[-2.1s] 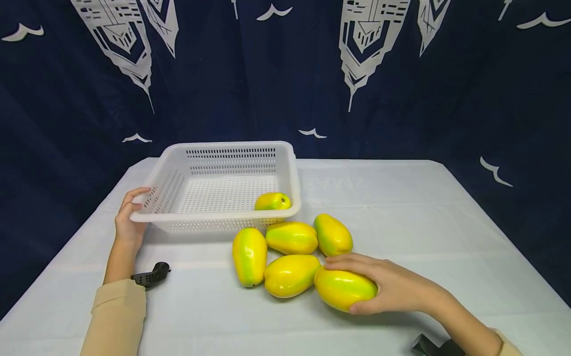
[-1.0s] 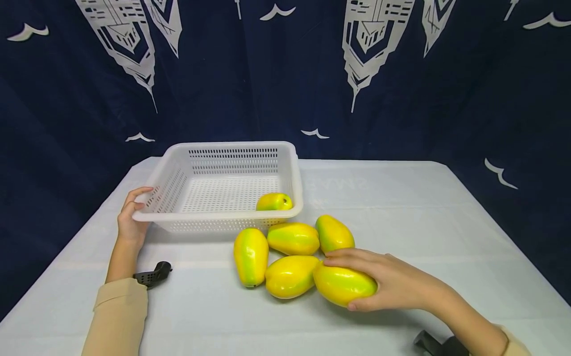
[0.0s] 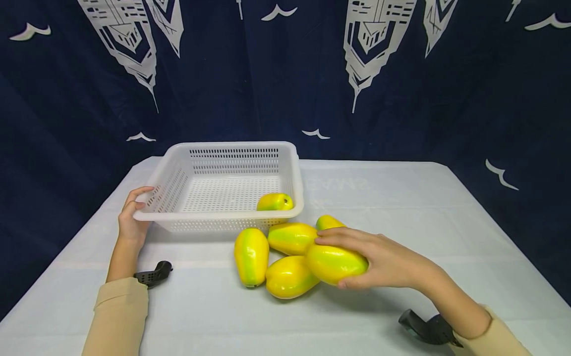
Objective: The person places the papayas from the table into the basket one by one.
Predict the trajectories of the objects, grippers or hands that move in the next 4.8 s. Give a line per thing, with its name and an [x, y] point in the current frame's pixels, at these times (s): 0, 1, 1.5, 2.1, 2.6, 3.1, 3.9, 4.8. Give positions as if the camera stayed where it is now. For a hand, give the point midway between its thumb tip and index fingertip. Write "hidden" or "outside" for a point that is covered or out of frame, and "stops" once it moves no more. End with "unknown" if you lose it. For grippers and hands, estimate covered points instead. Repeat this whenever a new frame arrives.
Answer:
yellow-green papaya: [336, 263] [323, 231] [315, 215] [298, 205] [290, 198] [286, 194] [273, 190] [263, 198]
right hand: [333, 263] [321, 232] [314, 213] [297, 204] [292, 195] [286, 189] [275, 186] [268, 194]

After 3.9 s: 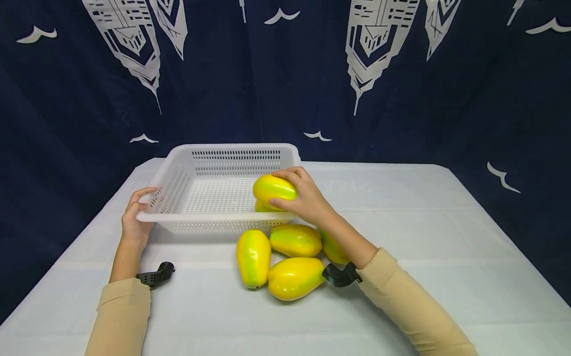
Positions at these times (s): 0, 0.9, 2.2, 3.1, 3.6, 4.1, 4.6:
yellow-green papaya: [275, 192] [266, 199] [264, 209] stops
right hand: [277, 187] [270, 196] [273, 196] [287, 200] [297, 201] [315, 200] [330, 208]

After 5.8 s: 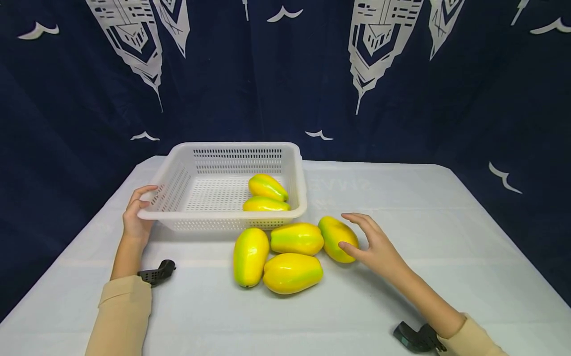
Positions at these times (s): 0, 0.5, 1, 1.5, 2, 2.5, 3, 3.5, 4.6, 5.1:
yellow-green papaya: [339, 239] [339, 239] [339, 239] [339, 239] [338, 239] [337, 239] [338, 238] [339, 235] [345, 226] [344, 221]
right hand: [347, 229] [344, 232] [342, 237] [340, 239] [339, 241] [338, 241] [341, 237] [345, 233] [355, 223] [357, 221]

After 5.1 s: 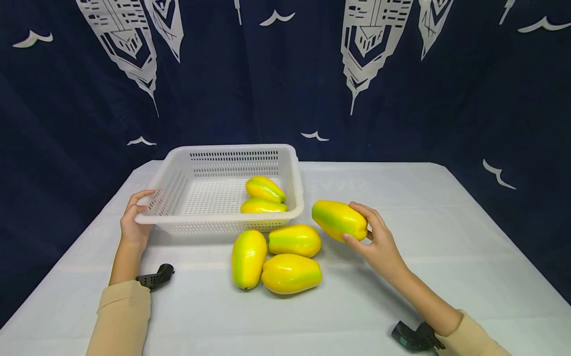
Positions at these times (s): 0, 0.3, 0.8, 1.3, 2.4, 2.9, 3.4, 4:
yellow-green papaya: [340, 221] [337, 221] [335, 220] [333, 219] [312, 203] [302, 195] [291, 192] [282, 192]
right hand: [353, 220] [352, 221] [351, 222] [350, 220] [327, 202] [316, 192] [304, 187] [294, 187]

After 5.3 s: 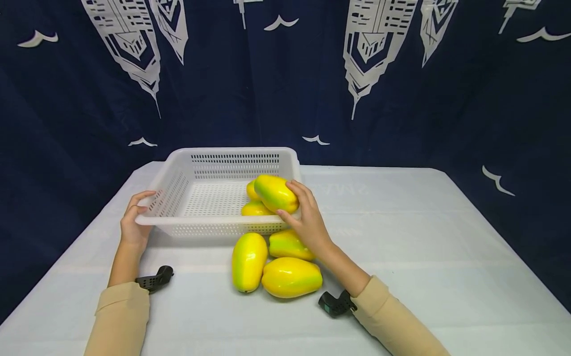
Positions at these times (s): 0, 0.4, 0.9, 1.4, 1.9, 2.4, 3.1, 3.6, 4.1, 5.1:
right hand: [289, 197] [290, 199] [291, 200] [292, 202] [295, 200] [302, 200] [325, 219] [315, 250] [307, 265] [306, 277]

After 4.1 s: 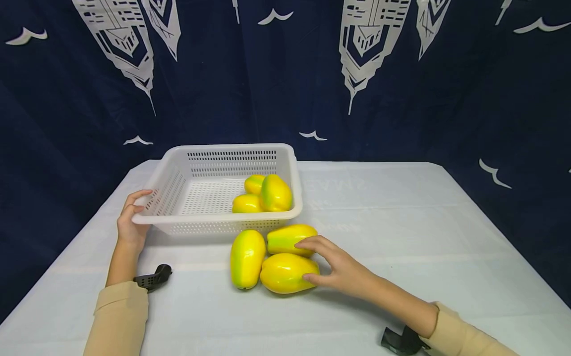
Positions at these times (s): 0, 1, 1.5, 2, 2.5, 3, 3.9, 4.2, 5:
yellow-green papaya: [290, 273] [289, 272] [288, 273] [289, 273] [290, 272] [289, 272] [289, 260] [290, 257] [291, 241]
right hand: [305, 261] [304, 273] [304, 273] [307, 271] [306, 270] [307, 268] [310, 254] [311, 252] [313, 236]

